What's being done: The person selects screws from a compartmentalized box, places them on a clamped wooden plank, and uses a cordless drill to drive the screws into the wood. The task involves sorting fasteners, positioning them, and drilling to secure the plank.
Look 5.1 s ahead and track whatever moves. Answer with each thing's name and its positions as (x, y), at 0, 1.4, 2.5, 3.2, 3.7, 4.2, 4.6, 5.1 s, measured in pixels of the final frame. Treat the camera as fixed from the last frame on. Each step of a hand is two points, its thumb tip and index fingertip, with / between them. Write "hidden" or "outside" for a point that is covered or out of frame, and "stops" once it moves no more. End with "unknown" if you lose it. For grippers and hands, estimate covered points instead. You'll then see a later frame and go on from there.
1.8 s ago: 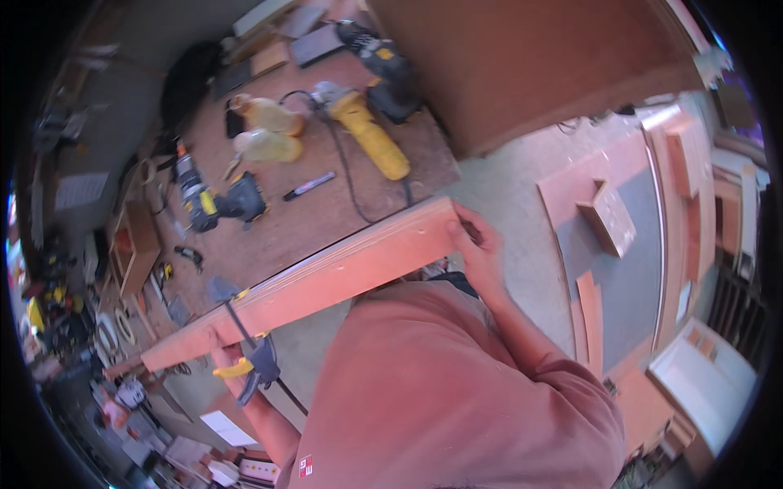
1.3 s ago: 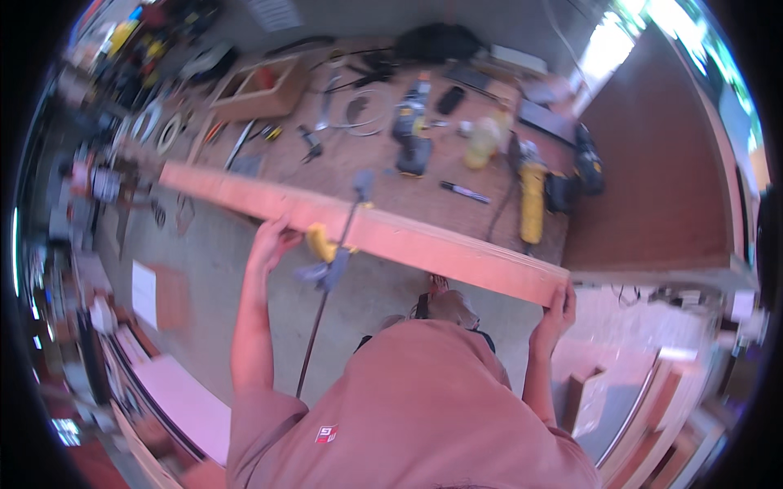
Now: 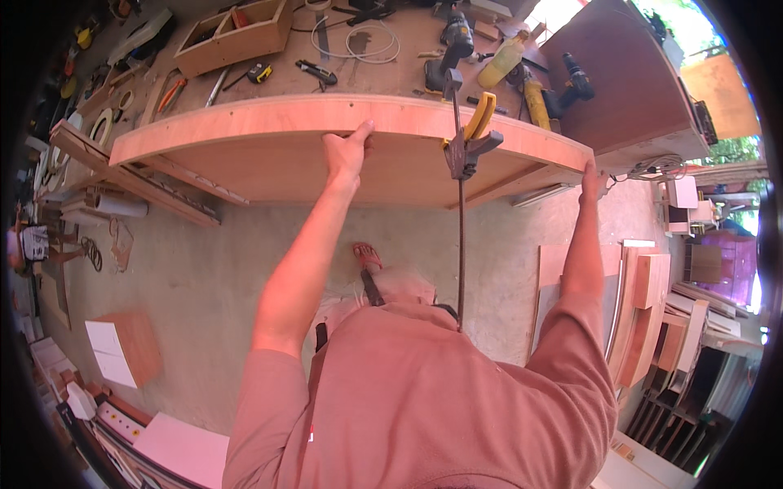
long wooden panel with white face: (373, 120) (303, 154) (290, 155) stops
left hand: (370, 122)/(367, 129) (368, 150)/(380, 107) (223, 27)/(226, 23) (275, 34)/(286, 30) (272, 40)/(282, 38) (261, 37)/(273, 31) (264, 42)/(276, 39) (275, 39)/(279, 37)
right hand: (590, 160)/(602, 169) (525, 121)/(526, 108) (484, 121)/(501, 116) (456, 135)/(471, 131) (447, 133)/(461, 127) (440, 138)/(455, 134) (434, 132)/(449, 128) (434, 128)/(446, 123)

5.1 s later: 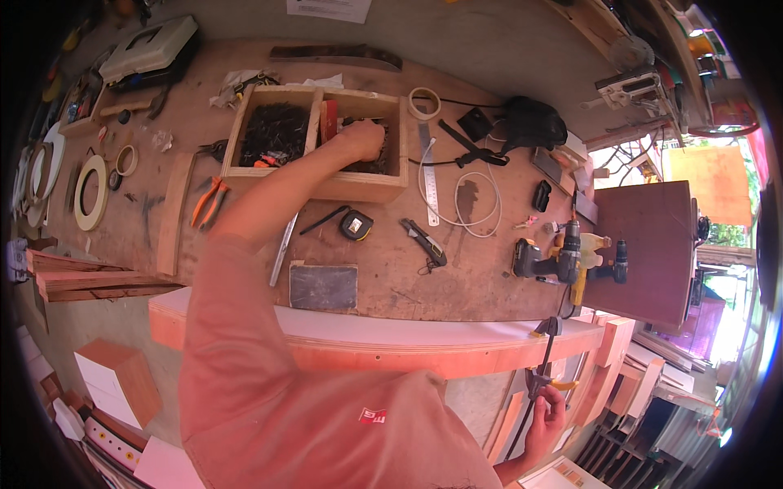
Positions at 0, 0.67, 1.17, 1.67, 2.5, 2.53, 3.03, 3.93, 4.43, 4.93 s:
wooden two-compartment screw box: (317, 142) (317, 142) (317, 142) (317, 142) (359, 160) (367, 158) (414, 134) (421, 177) stops
red scraper with wooden handle: (329, 120) (329, 120) (329, 120) (329, 120) (370, 149) (379, 146) (425, 119) (426, 170) (431, 177) (428, 136)
left hand: (368, 150)/(370, 141) (374, 149)/(367, 138) (449, 258)/(443, 253) (403, 188)/(393, 166) (343, 156)/(344, 141) (355, 154)/(358, 139) (427, 127)/(415, 119) (438, 169)/(435, 150) (447, 165)/(449, 155) (445, 158)/(445, 148)
right hand: (541, 399)/(546, 389) (536, 392)/(542, 382) (500, 325)/(488, 309) (486, 309)/(475, 320) (480, 309)/(479, 316) (481, 308)/(480, 315) (481, 301)/(479, 309) (475, 309)/(475, 315) stops

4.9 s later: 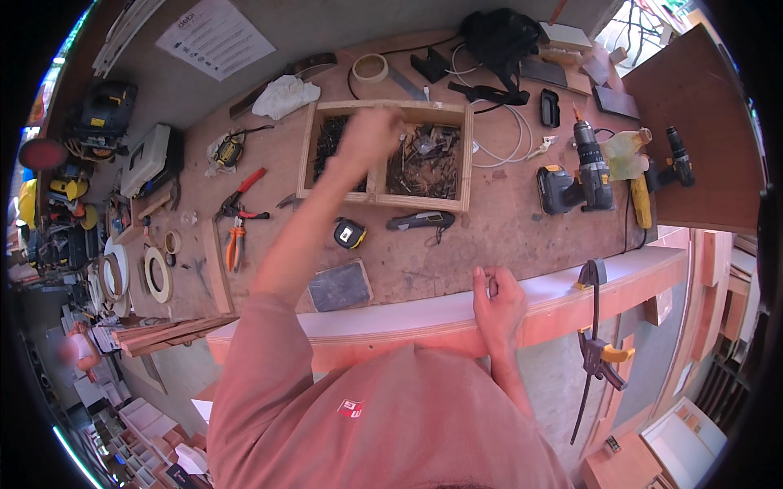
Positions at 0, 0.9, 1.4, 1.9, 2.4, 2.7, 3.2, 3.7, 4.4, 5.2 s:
red scraper with wooden handle: (388, 105) (346, 48) stops
left hand: (392, 123)/(391, 113) (418, 162)/(417, 158) (440, 169)/(434, 163) (235, 48)/(244, 31) (135, 33)/(139, 18) (143, 31)/(143, 23) outside (129, 21)/(124, 23) (368, 231)/(369, 220) (402, 156)/(395, 149)
right hand: (480, 272)/(486, 280) (480, 271)/(485, 277) (482, 271)/(489, 279) (482, 268)/(490, 274) (484, 267)/(491, 272) (483, 268)/(490, 272) (483, 268)/(490, 272) (481, 267)/(488, 271) (408, 216)/(406, 206) (334, 287)/(327, 283)

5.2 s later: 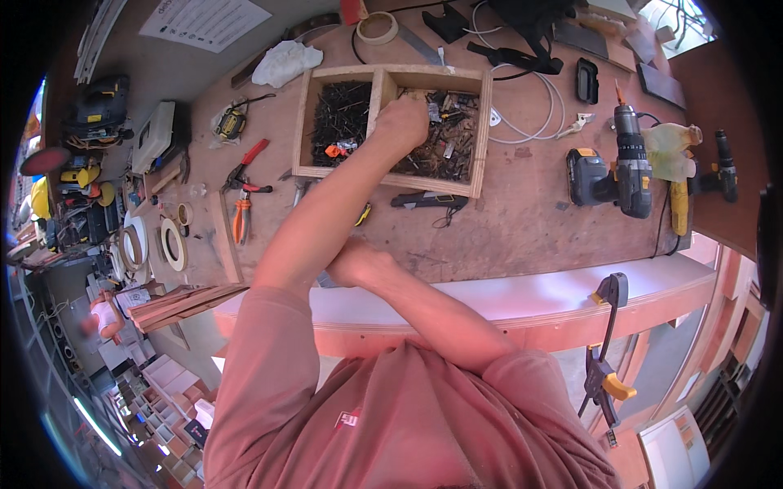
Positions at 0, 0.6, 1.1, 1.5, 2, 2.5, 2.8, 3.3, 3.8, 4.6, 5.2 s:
thin metal drill bit: hidden hidden hidden hidden (431, 85) (136, 38) hidden hidden hidden hidden hidden
left hand: (415, 125)/(408, 117) (419, 123)/(412, 117) (422, 123)/(415, 124) (427, 134)/(418, 132) (420, 103)/(415, 91) (143, 31)/(139, 24) unknown
right hand: (335, 265)/(329, 259) (324, 261)/(319, 252) (328, 258)/(320, 248) (330, 257)/(322, 248) (341, 256)/(336, 251) (345, 250)/(339, 251) (349, 249)/(352, 249) (348, 251)/(347, 253) (347, 256)/(338, 250) (345, 255)/(338, 254) (353, 247)/(347, 248)

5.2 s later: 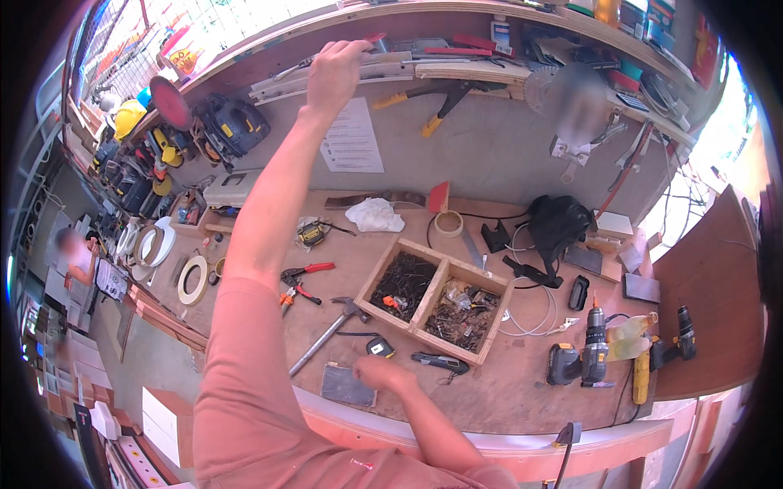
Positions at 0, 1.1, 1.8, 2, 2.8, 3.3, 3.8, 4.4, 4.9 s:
left hand: (361, 55)/(367, 47) (472, 298)/(479, 291) (483, 304)/(486, 302) (478, 302)/(484, 298) (351, 89)/(354, 81) (470, 298)/(471, 293) (452, 308)/(456, 302) (481, 316)/(480, 308) (418, 187)/(417, 177)

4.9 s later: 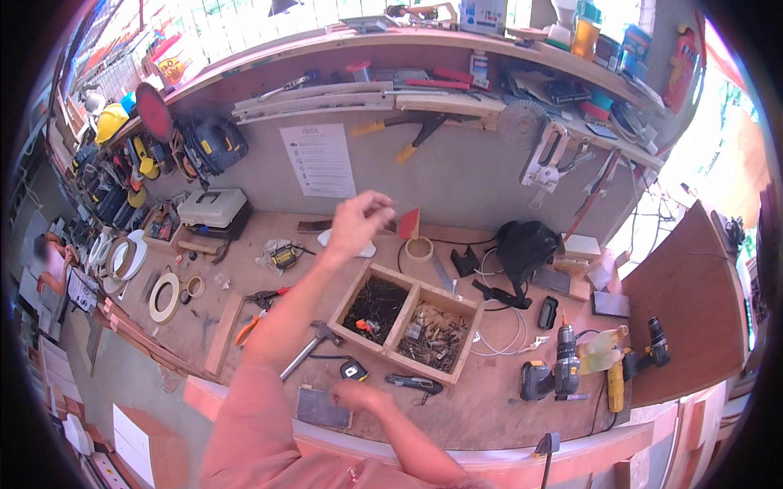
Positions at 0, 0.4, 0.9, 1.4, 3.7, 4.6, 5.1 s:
small metal driver bit: hidden hidden hidden hidden hidden (441, 312) (347, 328)
left hand: (392, 214)/(391, 205) (351, 107)/(351, 100) (353, 112)/(357, 104) (400, 339)/(417, 343) (442, 349)/(447, 346) (432, 318)/(437, 310) (348, 341)/(346, 324)
right hand: (341, 403)/(338, 403) (344, 400)/(339, 399) (340, 397)/(336, 398) (337, 405)/(330, 402) (334, 402)/(328, 400) (339, 398)/(331, 392) (363, 323)/(354, 327)

